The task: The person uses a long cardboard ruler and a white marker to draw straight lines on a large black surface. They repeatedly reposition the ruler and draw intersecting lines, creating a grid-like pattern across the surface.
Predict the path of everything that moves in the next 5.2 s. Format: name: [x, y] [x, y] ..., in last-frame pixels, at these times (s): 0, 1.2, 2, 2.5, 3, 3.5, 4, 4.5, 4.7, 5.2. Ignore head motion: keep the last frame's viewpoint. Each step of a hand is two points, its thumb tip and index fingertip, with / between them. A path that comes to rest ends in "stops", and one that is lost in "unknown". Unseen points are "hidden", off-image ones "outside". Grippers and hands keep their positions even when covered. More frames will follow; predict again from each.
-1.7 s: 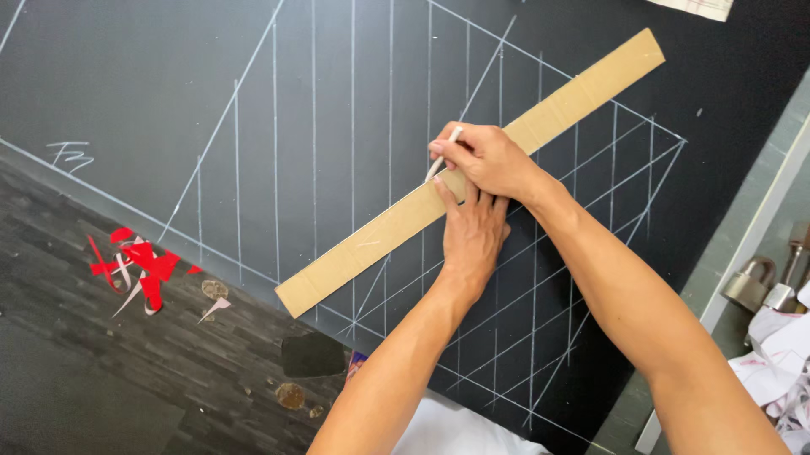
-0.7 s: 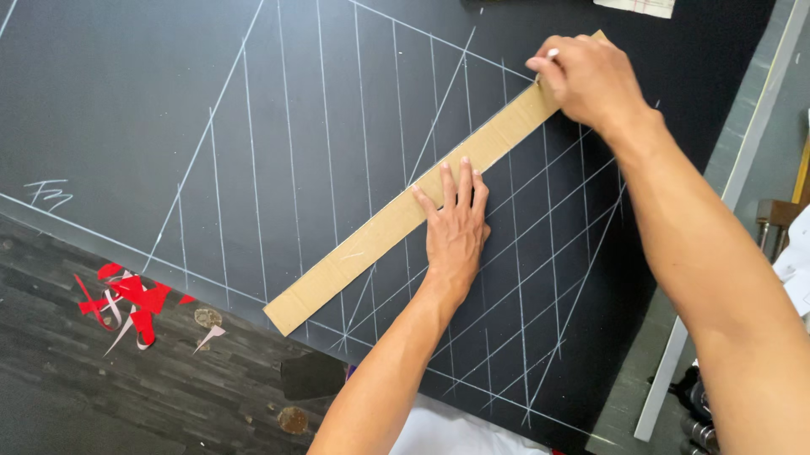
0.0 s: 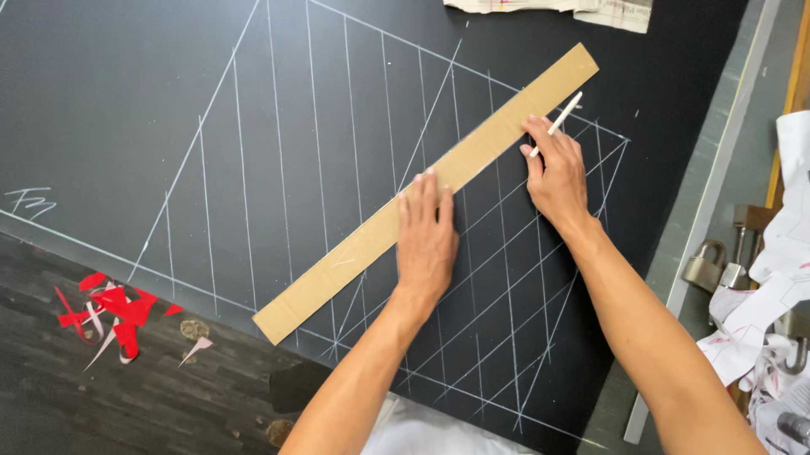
long cardboard ruler: [427, 193] [400, 148] [402, 148] [401, 147] [408, 150] [399, 161] [397, 158] [400, 158] stops
white marker pencil: [557, 123] [520, 78] [516, 78] [514, 76] [520, 84] [520, 94] [490, 67] [429, 89] [424, 90] [472, 53]
left hand: [447, 227]/[444, 183] [392, 172]/[385, 150] [394, 174]/[385, 149] [391, 173]/[384, 150] [395, 180]/[396, 160] [459, 162]/[431, 135] [463, 166]/[434, 141] [466, 173]/[432, 141] stops
right hand: [524, 143]/[522, 120] [506, 103]/[494, 79] [505, 100]/[492, 75] [502, 99]/[490, 74] [504, 109]/[496, 81] [510, 122]/[499, 89] [487, 63]/[474, 62] [425, 74]/[425, 94] [417, 81]/[419, 97] [465, 49]/[470, 54]

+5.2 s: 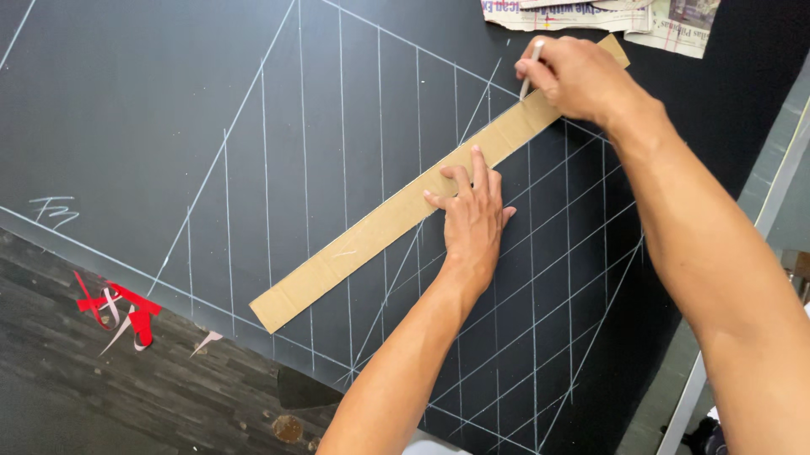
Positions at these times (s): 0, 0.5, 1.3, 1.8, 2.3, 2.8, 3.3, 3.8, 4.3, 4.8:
long cardboard ruler: [440, 183] [439, 188] [522, 214] [207, 127] [257, 114] [280, 133] [303, 140] [299, 140] [301, 136] [301, 148]
white marker pencil: [530, 70] [480, 118] [602, 348] [521, 327] [372, 354] [375, 404] [383, 418] [374, 418] [366, 417] [370, 413]
left hand: [510, 210]/[478, 168] [511, 212]/[487, 163] [491, 251]/[508, 207] [234, 138]/[186, 91] [279, 106]/[223, 45] [278, 125]/[256, 28] [287, 148]/[277, 30] [290, 155]/[277, 39] [298, 162]/[288, 43] [291, 148]/[288, 33]
right hand: [523, 65]/[527, 69] [476, 115]/[479, 114] [607, 350]/[603, 325] [497, 319]/[494, 300] [306, 356]/[333, 328] [303, 381]/[349, 363] [319, 386]/[362, 375] [309, 391]/[349, 375] [298, 391]/[340, 373] [303, 384]/[347, 370]

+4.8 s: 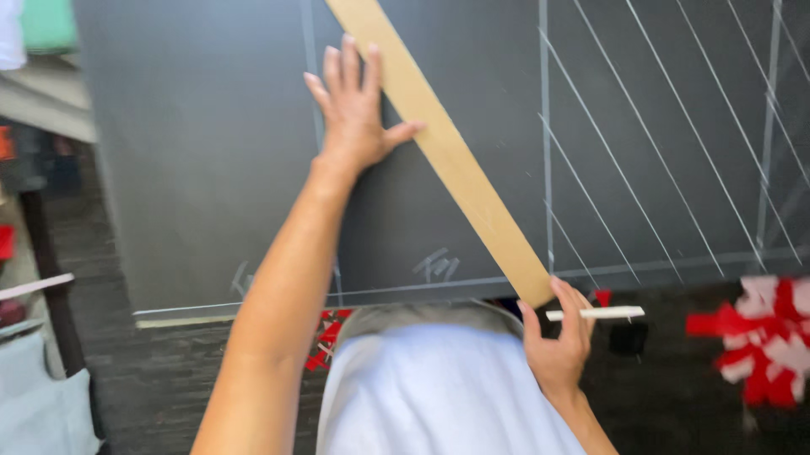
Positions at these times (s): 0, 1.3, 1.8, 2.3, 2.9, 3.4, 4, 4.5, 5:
long cardboard ruler: [425, 126] [412, 110] [408, 113] [412, 125] [401, 130] [404, 128] [406, 128] [369, 76] [387, 102]
white marker pencil: [595, 312] [594, 312] [587, 315] [597, 269] [451, 140] [365, 12] [502, 170] [455, 114] [452, 133]
left hand: [419, 131]/[370, 46] [424, 146]/[359, 45] [418, 155]/[357, 56] [419, 163]/[366, 58] [413, 171]/[359, 67] [417, 176]/[369, 74] [419, 169]/[372, 69] [446, 190]/[387, 110] [440, 202]/[378, 98]
right hand: [523, 306]/[555, 283] [521, 304]/[553, 283] [518, 308]/[551, 284] [611, 270]/[593, 239] [452, 148]/[441, 129] [367, 14]/[356, 0] [505, 176]/[492, 159] [459, 119]/[446, 101] [456, 140]/[444, 123]

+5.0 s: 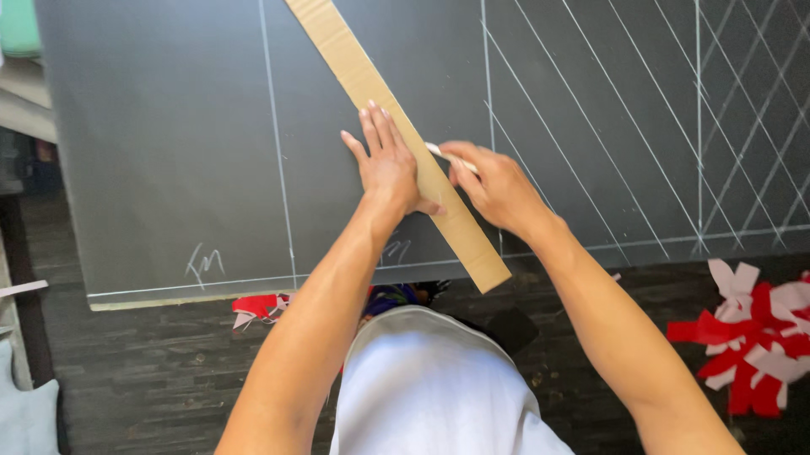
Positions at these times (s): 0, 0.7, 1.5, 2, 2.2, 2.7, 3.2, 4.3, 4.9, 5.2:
long cardboard ruler: [390, 123] [390, 124] [384, 107] [423, 125] [424, 131] [418, 140] [430, 146] [453, 186] [438, 158] [440, 146]
white marker pencil: [452, 158] [476, 284] [485, 262] [517, 271] [519, 282] [483, 278] [428, 215] [319, 75] [563, 278] [564, 260]
left hand: [438, 220]/[381, 118] [436, 214]/[377, 115] [438, 222]/[386, 131] [425, 157]/[410, 97] [432, 167]/[414, 38] [431, 172]/[423, 43] [428, 160]/[423, 45] [386, 95]/[373, 60] [420, 150]/[378, 73] [439, 151]/[391, 74]
right hand: [455, 165]/[445, 148] [478, 300]/[468, 270] [484, 285]/[484, 253] [509, 289]/[514, 259] [513, 296]/[517, 269] [482, 287]/[479, 263] [425, 215]/[421, 188] [314, 89]/[313, 61] [508, 310]/[547, 276] [515, 295]/[547, 263]

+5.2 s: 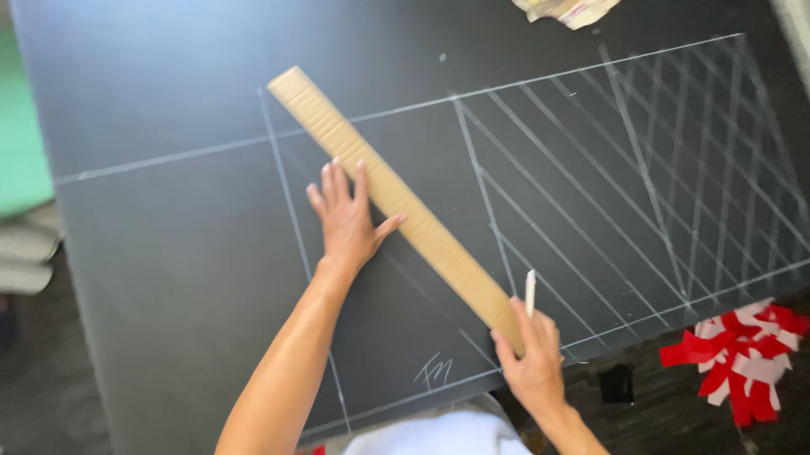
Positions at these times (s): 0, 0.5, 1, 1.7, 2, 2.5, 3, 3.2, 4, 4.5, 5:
long cardboard ruler: [405, 212] [402, 196] [411, 205] [408, 200] [407, 199] [405, 196] [396, 200] [395, 201] [389, 200] [390, 196] [388, 191]
white marker pencil: [530, 294] [533, 292] [533, 294] [532, 291] [532, 291] [529, 290] [523, 299] [520, 281] [440, 224] [372, 147] [513, 287]
left hand: [406, 217]/[357, 161] [415, 215]/[364, 147] [414, 220]/[357, 145] unknown
right hand: [496, 336]/[516, 299] [501, 331]/[517, 292] [502, 333]/[518, 295] [500, 330]/[517, 294] [500, 330]/[516, 292] [499, 330]/[514, 293] [493, 334]/[511, 296] [513, 313]/[511, 281] [455, 237]/[440, 219] [387, 151]/[373, 141] [534, 317]/[518, 288]

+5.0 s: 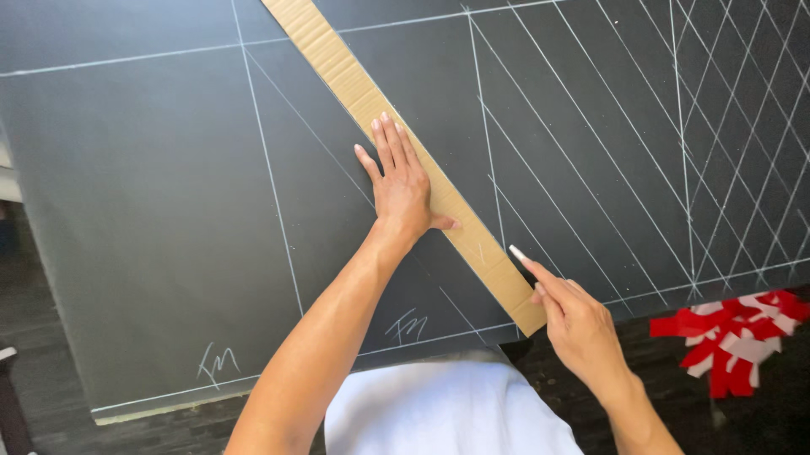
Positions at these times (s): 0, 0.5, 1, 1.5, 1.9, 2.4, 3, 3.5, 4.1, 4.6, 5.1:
long cardboard ruler: [396, 147] [437, 146] [434, 134] [433, 134] [430, 135] [426, 146] [427, 155] [419, 136] [418, 144] [422, 136] [436, 130]
white marker pencil: [526, 263] [562, 256] [564, 254] [564, 252] [562, 251] [555, 265] [540, 225] [515, 216] [424, 98] [551, 247] [567, 248]
left hand: [457, 233]/[396, 131] [477, 202]/[422, 106] [468, 194]/[422, 103] [467, 194]/[417, 101] [465, 194]/[417, 102] [458, 206]/[415, 117] [458, 207]/[414, 116] [457, 205]/[411, 110] [452, 207]/[409, 114] [456, 191]/[406, 101] [462, 177]/[418, 102]
right hand: [546, 296]/[531, 265] [514, 300]/[545, 258] [527, 293]/[551, 254] [525, 292]/[548, 254] [524, 292]/[548, 253] [519, 303]/[543, 267] [551, 252]/[547, 220] [534, 236]/[518, 210] [443, 108]/[425, 92] [517, 296]/[540, 257] [532, 285]/[554, 252]

